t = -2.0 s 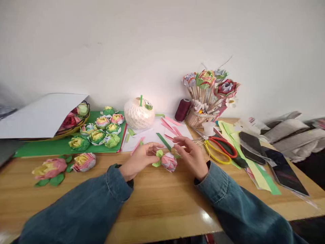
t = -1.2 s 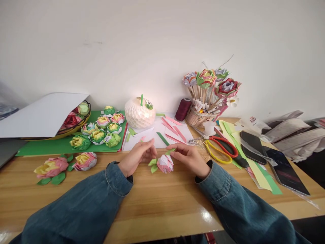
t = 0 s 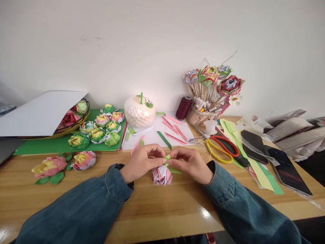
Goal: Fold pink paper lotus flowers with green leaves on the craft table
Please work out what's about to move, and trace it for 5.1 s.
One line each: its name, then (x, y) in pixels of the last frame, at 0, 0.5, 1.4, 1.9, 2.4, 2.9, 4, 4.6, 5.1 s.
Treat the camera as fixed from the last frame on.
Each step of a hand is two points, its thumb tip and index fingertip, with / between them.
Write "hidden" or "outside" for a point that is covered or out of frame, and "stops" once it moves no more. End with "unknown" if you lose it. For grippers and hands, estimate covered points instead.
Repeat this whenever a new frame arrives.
pink paper lotus with light green leaves: (162, 174) (163, 173) (152, 167) (153, 175) (160, 168) (160, 170) (164, 160) (165, 162) (163, 156)
left hand: (168, 160)/(164, 159) (164, 158)/(162, 159) (152, 145)/(157, 145) (164, 164)/(165, 163) (167, 155)/(161, 152) (166, 159)/(163, 156) (171, 170)/(168, 165) (170, 162)/(170, 161) (165, 153)/(168, 153)
right hand: (167, 161)/(169, 162) (170, 158)/(162, 156) (166, 161)/(163, 163) (165, 161)/(158, 159) (164, 156)/(160, 152) (164, 159)/(163, 155) (171, 150)/(170, 149) (171, 152)/(167, 147) (167, 154)/(165, 149)

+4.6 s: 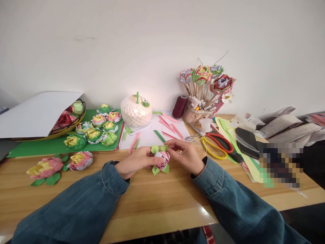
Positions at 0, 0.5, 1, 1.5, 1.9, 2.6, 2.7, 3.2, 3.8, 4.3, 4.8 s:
pink paper lotus with light green leaves: (161, 159) (160, 154) (159, 151) (161, 152) (159, 146) (162, 150) (163, 150) (161, 154) (164, 155) (169, 160) (168, 163)
left hand: (166, 159)/(166, 159) (161, 150)/(164, 151) (167, 158)/(161, 149) (162, 150)/(164, 144) (155, 152)/(163, 142) (159, 153)/(161, 149) (159, 151)/(161, 149) (160, 145)/(155, 149) (155, 142)/(162, 146) (166, 156)/(169, 153) (168, 156)/(171, 154)
right hand: (167, 149)/(163, 145) (163, 152)/(161, 147) (158, 163)/(160, 145) (163, 162)/(163, 147) (163, 156)/(163, 156) (163, 157)/(166, 158) (163, 157)/(165, 156) (160, 162)/(165, 145) (159, 165)/(167, 149) (160, 172)/(163, 152) (163, 163)/(163, 156)

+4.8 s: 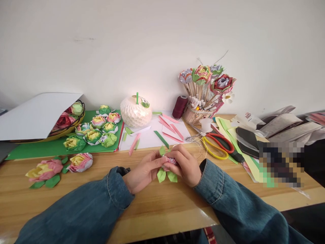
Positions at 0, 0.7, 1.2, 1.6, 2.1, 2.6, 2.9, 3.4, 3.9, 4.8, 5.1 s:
pink paper lotus with light green leaves: (169, 164) (163, 148) (163, 152) (163, 148) (169, 161) (161, 147) (161, 145) (163, 147) stops
left hand: (168, 157)/(172, 155) (160, 147)/(161, 141) (158, 146)/(165, 142) (164, 152)/(166, 142) (156, 143)/(169, 152) (163, 148)/(162, 138) (160, 151)/(166, 142) (158, 155)/(169, 150) (159, 155)/(170, 150) (158, 154)/(173, 150) (158, 156)/(174, 151)
right hand: (164, 164)/(164, 157) (172, 147)/(168, 145) (172, 149)/(168, 145) (172, 147)/(168, 145) (174, 151)/(168, 151) (175, 146)/(172, 149) (169, 152)/(165, 153) (171, 150)/(170, 154) (169, 153)/(169, 155) (173, 151)/(170, 154) (172, 152)/(170, 156)

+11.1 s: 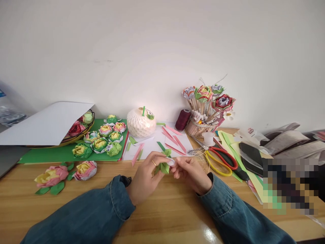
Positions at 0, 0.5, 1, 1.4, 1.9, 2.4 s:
pink paper lotus with light green leaves: (166, 163) (164, 169) (164, 170) (164, 173) (159, 172) (137, 173)
left hand: (163, 167)/(170, 162) (166, 158)/(165, 163) (165, 158)/(165, 165) (166, 159)/(166, 167) (162, 157)/(161, 166) (138, 157)/(141, 166)
right hand: (175, 158)/(172, 168) (169, 162)/(168, 163) (173, 160)/(173, 161) (169, 164)/(169, 168) (172, 151)/(171, 147) (134, 134)/(151, 112)

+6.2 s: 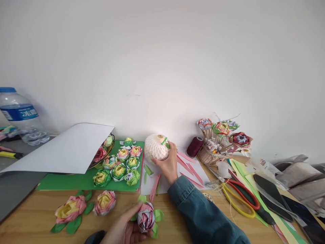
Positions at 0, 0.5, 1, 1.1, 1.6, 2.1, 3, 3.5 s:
pink paper lotus with light green leaves: (146, 218) (150, 209) (181, 196) (183, 195) (177, 195) (179, 201) (177, 205) (179, 207)
left hand: (146, 200)/(152, 211) (148, 204)/(152, 199) (179, 200)/(177, 190) (181, 196)/(181, 188) (185, 205)/(175, 178) (172, 200)/(183, 189) (168, 199)/(186, 192) (168, 200)/(184, 194)

